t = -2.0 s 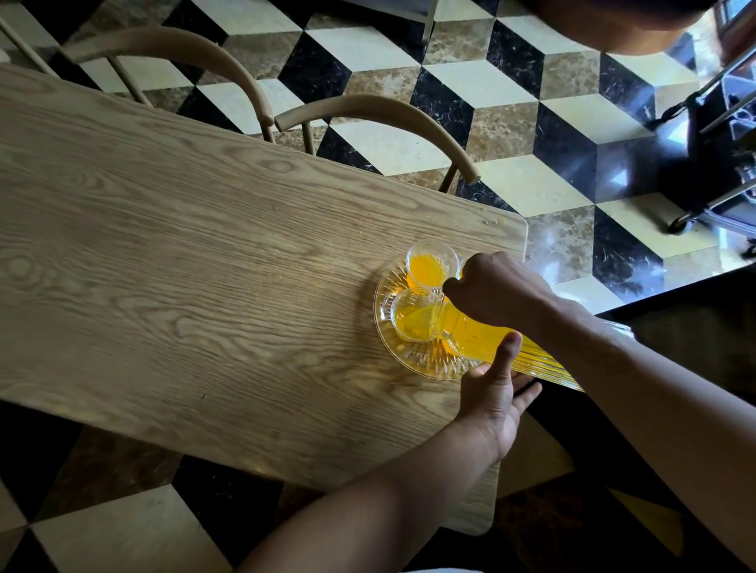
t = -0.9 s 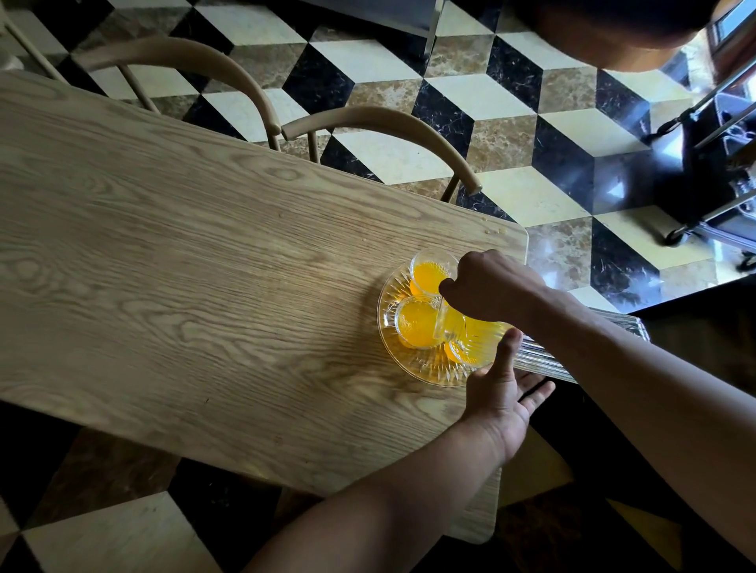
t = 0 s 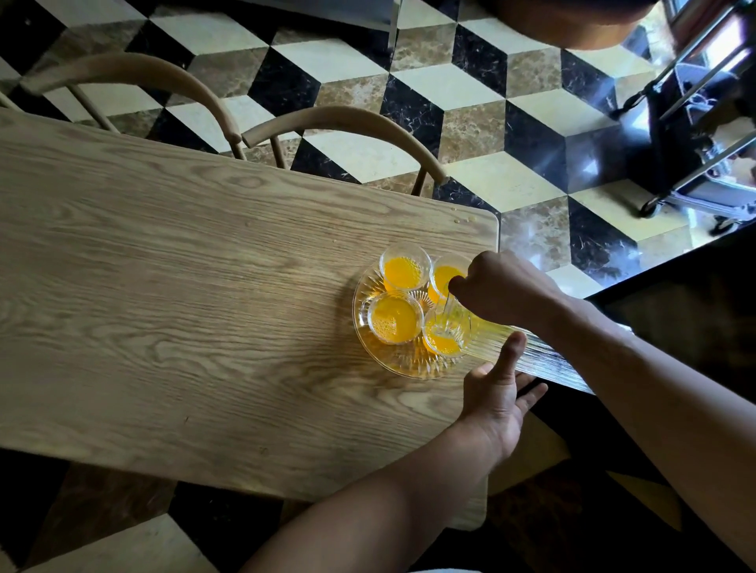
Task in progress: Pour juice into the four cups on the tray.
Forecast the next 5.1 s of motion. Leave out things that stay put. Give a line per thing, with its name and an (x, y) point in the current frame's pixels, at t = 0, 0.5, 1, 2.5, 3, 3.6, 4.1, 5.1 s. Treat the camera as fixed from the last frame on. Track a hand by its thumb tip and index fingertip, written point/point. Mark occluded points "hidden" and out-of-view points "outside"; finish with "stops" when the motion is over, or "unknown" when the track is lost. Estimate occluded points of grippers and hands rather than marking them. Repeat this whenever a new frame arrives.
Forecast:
clear ribbed glass pitcher: (532, 346) (551, 351) (555, 344) (553, 401) (542, 467) (359, 442) (286, 300) (293, 241)
left hand: (546, 336)/(521, 357) (564, 342)/(539, 367) (554, 342)/(542, 364) (593, 416)/(534, 391) (570, 479)/(508, 462) (365, 475)/(341, 418) (279, 328)/(279, 288) (275, 288)/(289, 241)
right hand: (456, 278)/(489, 296) (465, 290)/(490, 302) (458, 287)/(482, 301) (519, 293)/(545, 339) (565, 374)/(562, 436) (339, 401)/(344, 435) (258, 253)/(269, 274) (260, 266)/(239, 255)

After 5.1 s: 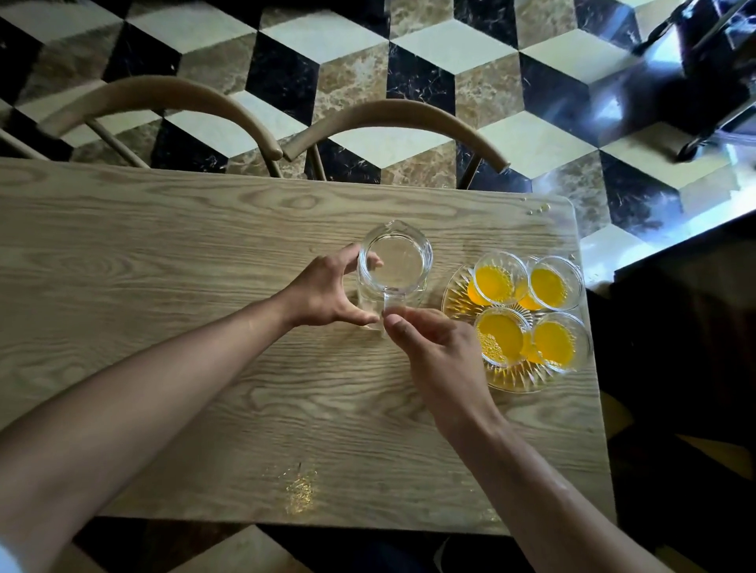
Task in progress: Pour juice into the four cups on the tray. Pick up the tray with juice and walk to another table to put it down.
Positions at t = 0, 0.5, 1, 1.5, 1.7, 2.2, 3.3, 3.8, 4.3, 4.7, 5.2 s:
clear ribbed glass pitcher: (391, 274) (386, 271) (382, 273) (367, 280) stops
round glass tray with four cups: (508, 327) (508, 327) (508, 327) (508, 327) (508, 327) (508, 327) (505, 321) (506, 323) (512, 326) (519, 342) (520, 385)
left hand: (369, 321)/(373, 268) (369, 323)/(372, 263) (378, 337)/(351, 247) (423, 374)/(367, 323) (442, 388)/(401, 353) (441, 344)/(434, 338) (438, 310)/(434, 314) (435, 314)/(435, 317) (438, 319)/(441, 322) (442, 346)/(448, 349) (446, 413)/(451, 419)
right hand: (384, 318)/(375, 317) (379, 318)/(372, 311) (407, 333)/(413, 307) (596, 365)/(593, 327) (638, 370)/(633, 341) (620, 351)/(618, 336) (568, 322)/(569, 326) (572, 322)/(574, 328) (581, 320)/(581, 326) (588, 329)/(588, 334) (592, 365)/(586, 365)

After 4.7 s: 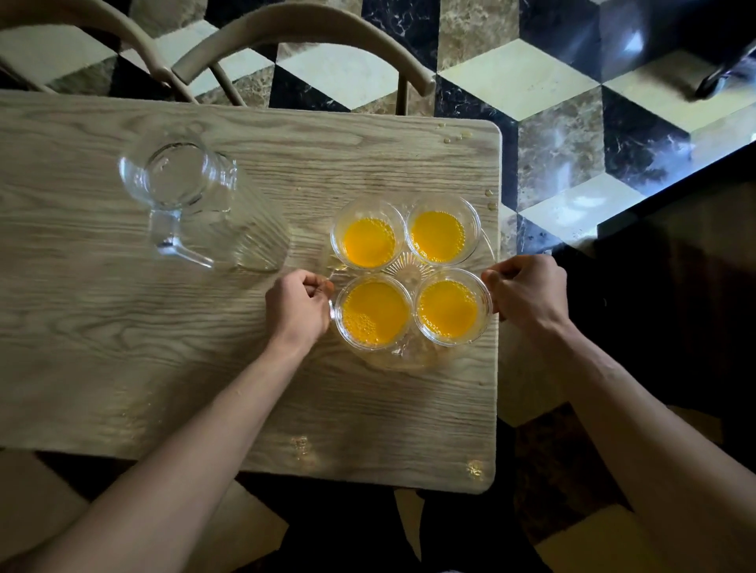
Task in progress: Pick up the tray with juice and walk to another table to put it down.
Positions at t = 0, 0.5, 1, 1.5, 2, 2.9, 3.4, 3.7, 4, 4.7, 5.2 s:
round glass tray with four cups: (409, 284) (398, 328) (335, 425) (245, 516) outside outside outside outside outside outside outside
left hand: (326, 285)/(328, 287) (316, 353)/(316, 359) (256, 486)/(263, 487) outside outside outside outside outside outside outside outside
right hand: (487, 271)/(488, 276) (482, 309)/(475, 310) (423, 361)/(407, 372) (323, 420)/(309, 435) (181, 516)/(170, 535) outside outside outside outside outside outside

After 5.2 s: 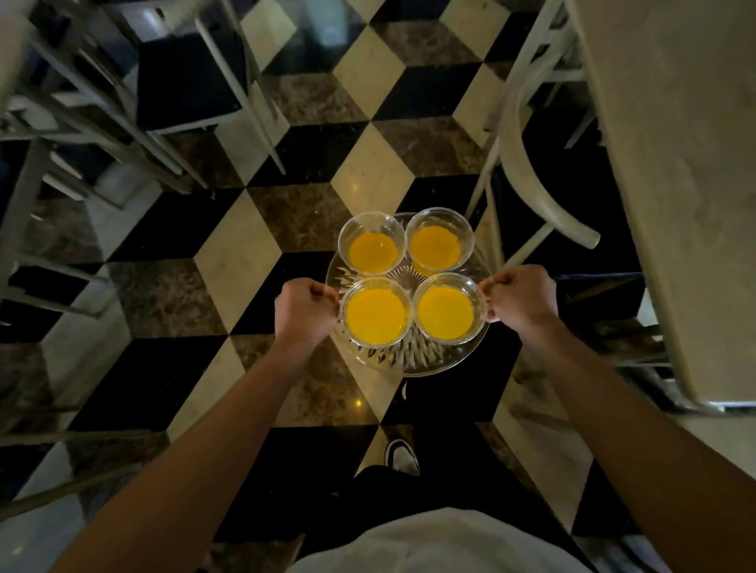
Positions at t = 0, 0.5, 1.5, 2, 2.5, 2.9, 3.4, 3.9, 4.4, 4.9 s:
round glass tray with four cups: (408, 292) (411, 176) (402, 38) outside outside outside outside outside outside outside
left hand: (331, 299)/(338, 299) (340, 185)/(345, 189) (343, 34)/(348, 36) outside outside outside outside outside outside outside
right hand: (496, 290)/(483, 292) (482, 160)/(475, 165) (463, 37)/(454, 37) outside outside outside outside outside outside outside

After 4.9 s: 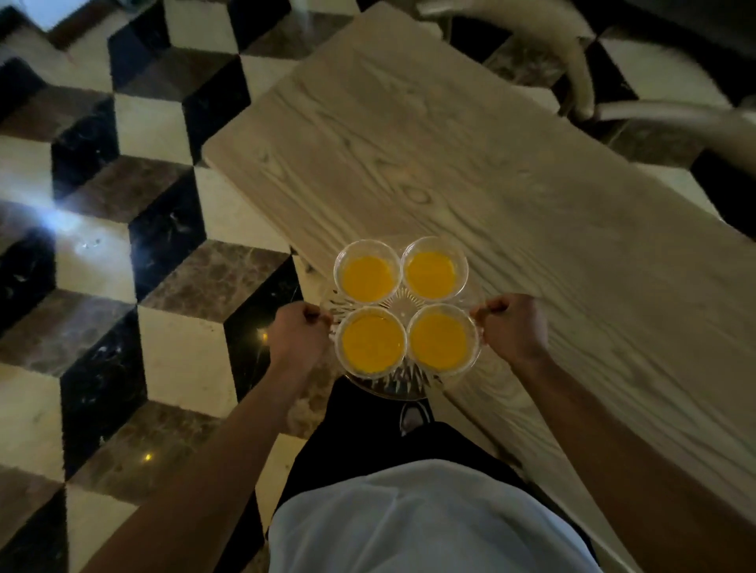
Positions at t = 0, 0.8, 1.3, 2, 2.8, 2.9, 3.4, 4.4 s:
round glass tray with four cups: (402, 317) (469, 251) (476, 239) stops
left hand: (327, 309)/(331, 317) (417, 210)/(412, 214) (424, 205)/(421, 205) (427, 193)/(423, 194) (425, 196)/(426, 196) (426, 197)/(427, 197) (423, 200)/(427, 199) (431, 198)/(426, 200)
right hand: (477, 306)/(480, 316) (521, 289)/(519, 290) (534, 281)/(527, 281) (522, 273)/(517, 270) (520, 273)/(517, 272) (521, 273)/(517, 272) (521, 273)/(517, 271) (520, 271)/(511, 279)

